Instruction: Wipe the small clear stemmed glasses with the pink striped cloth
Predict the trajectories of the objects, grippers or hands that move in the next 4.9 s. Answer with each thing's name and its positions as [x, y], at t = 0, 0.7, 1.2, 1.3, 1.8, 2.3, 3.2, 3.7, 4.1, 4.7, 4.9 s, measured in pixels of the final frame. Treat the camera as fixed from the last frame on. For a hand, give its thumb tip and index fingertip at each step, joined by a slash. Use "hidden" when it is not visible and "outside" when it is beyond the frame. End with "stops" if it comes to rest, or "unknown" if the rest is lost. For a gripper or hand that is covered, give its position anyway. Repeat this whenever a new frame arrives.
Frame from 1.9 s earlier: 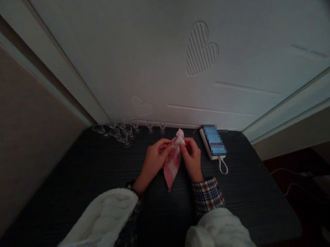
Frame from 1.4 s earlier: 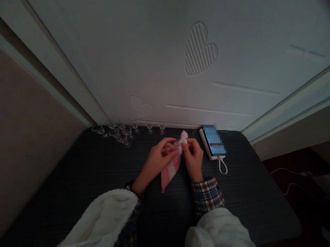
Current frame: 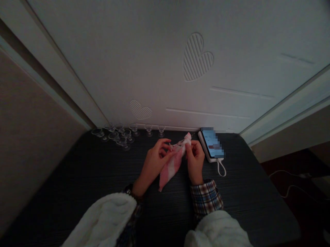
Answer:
small clear stemmed glass: [176, 146] [177, 146] [177, 146] [177, 146] [172, 146] [173, 148] [171, 148] [172, 146] [173, 148] [167, 145] [169, 146]
left hand: [174, 152]/[171, 142] [173, 150]/[173, 151] [173, 149]/[172, 156] [172, 148]/[172, 153] [173, 151]/[171, 146] [174, 154]/[176, 146] [174, 151]/[174, 151] [172, 150]/[174, 147] [174, 151]/[175, 150] [167, 145]/[163, 144] [170, 147]/[165, 146]
right hand: [188, 144]/[186, 146] [188, 144]/[187, 146] [188, 145]/[186, 146] [188, 145]/[186, 146] [188, 144]/[187, 145] [184, 146]/[180, 147] [179, 149]/[175, 147] [178, 149]/[175, 146] [180, 147]/[176, 146] [182, 145]/[179, 144] [182, 145]/[180, 143]

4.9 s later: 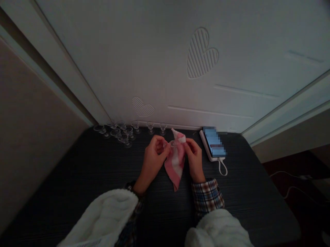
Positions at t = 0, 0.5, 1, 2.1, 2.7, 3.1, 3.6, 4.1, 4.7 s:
left hand: [171, 145]/[166, 144] [175, 149]/[173, 145] [175, 149]/[172, 145] [176, 151]/[175, 149] [176, 151]/[173, 148] [174, 151]/[173, 150] [176, 152]/[173, 154] [177, 151]/[177, 153] [175, 151]/[174, 143]
right hand: [184, 143]/[181, 141] [187, 143]/[183, 141] [181, 145]/[179, 142] [182, 146]/[183, 148] [184, 144]/[184, 147] [182, 145]/[182, 147] [182, 145]/[182, 148] [184, 144]/[184, 146] [188, 142]/[187, 145]

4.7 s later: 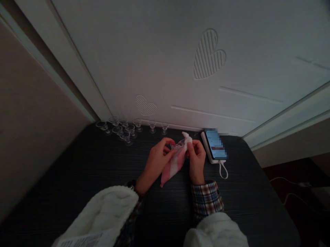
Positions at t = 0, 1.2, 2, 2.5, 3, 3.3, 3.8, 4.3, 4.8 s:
small clear stemmed glass: [177, 145] [178, 144] [179, 144] [177, 140] [169, 141] [169, 145] [172, 145] stops
left hand: [176, 151]/[175, 144] [177, 148]/[176, 147] [179, 149]/[177, 145] [173, 143]/[170, 145] [175, 146]/[170, 141] [173, 144]/[172, 143] [173, 144]/[174, 143] [176, 146]/[175, 144] [174, 146]/[174, 146]
right hand: [189, 143]/[188, 146] [191, 143]/[189, 144] [191, 143]/[190, 144] [192, 143]/[191, 143] [191, 143]/[187, 144] [191, 143]/[188, 144] [189, 144]/[187, 143] [191, 144]/[188, 143] [182, 147]/[180, 145]

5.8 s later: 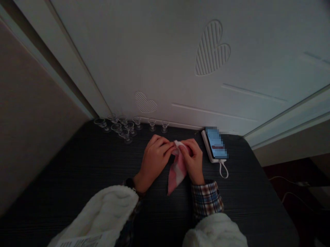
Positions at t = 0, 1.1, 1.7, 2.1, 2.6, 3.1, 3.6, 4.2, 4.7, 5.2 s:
small clear stemmed glass: hidden hidden hidden hidden hidden [174, 149] [173, 147] [171, 141] stops
left hand: [175, 148]/[176, 147] [175, 148]/[177, 149] [176, 149]/[178, 150] [176, 149]/[178, 150] [173, 148]/[175, 148] [174, 148]/[176, 148] [172, 148]/[175, 148] [171, 142]/[169, 140] [171, 143]/[169, 142] [170, 141]/[165, 141]

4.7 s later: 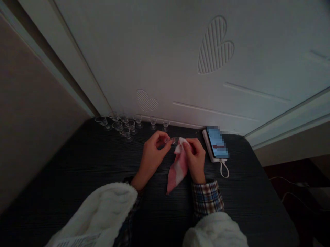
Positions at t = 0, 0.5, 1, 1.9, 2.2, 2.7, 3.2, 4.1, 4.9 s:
small clear stemmed glass: [173, 141] [173, 141] [178, 145] [176, 141] [179, 142] stops
left hand: [172, 142]/[169, 141] [170, 139]/[166, 139] [176, 145]/[171, 146] [177, 143]/[174, 141] [181, 148]/[179, 142] [181, 149]/[181, 139] [179, 145]/[182, 141] [179, 144]/[181, 142] [178, 141]/[180, 144]
right hand: [185, 144]/[183, 143] [184, 143]/[182, 143] [188, 143]/[186, 142] [183, 145]/[181, 144] [186, 144]/[184, 142] [188, 143]/[186, 141] [187, 144]/[185, 142] [179, 148]/[176, 145] [188, 143]/[185, 141]

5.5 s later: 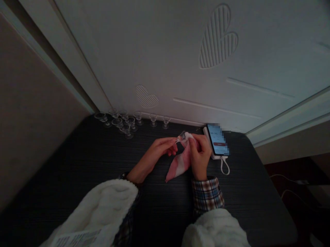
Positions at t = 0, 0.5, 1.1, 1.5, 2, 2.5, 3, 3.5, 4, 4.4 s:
pink and white striped cloth: [180, 161] [179, 162] [179, 162] [179, 163] [179, 162] [179, 162] [179, 163] [178, 164] [175, 168] [177, 166]
small clear stemmed glass: [181, 137] [181, 140] [179, 144] [179, 145] [178, 144] [177, 146] [177, 145] [178, 142] [176, 138] [178, 138]
left hand: [178, 140]/[181, 142] [180, 145]/[183, 137] [182, 150]/[181, 137] [182, 156]/[181, 135] [182, 150]/[180, 137] [182, 149]/[183, 136] [181, 150]/[179, 135] [181, 149]/[179, 135] [179, 146]/[177, 131] [181, 146]/[178, 133]
right hand: [191, 140]/[189, 137] [189, 141]/[187, 138] [188, 141]/[185, 139] [188, 141]/[185, 139] [187, 141]/[184, 139] [188, 141]/[185, 139] [188, 141]/[185, 139] [184, 143]/[181, 141] [181, 145]/[178, 144] [183, 143]/[180, 141]

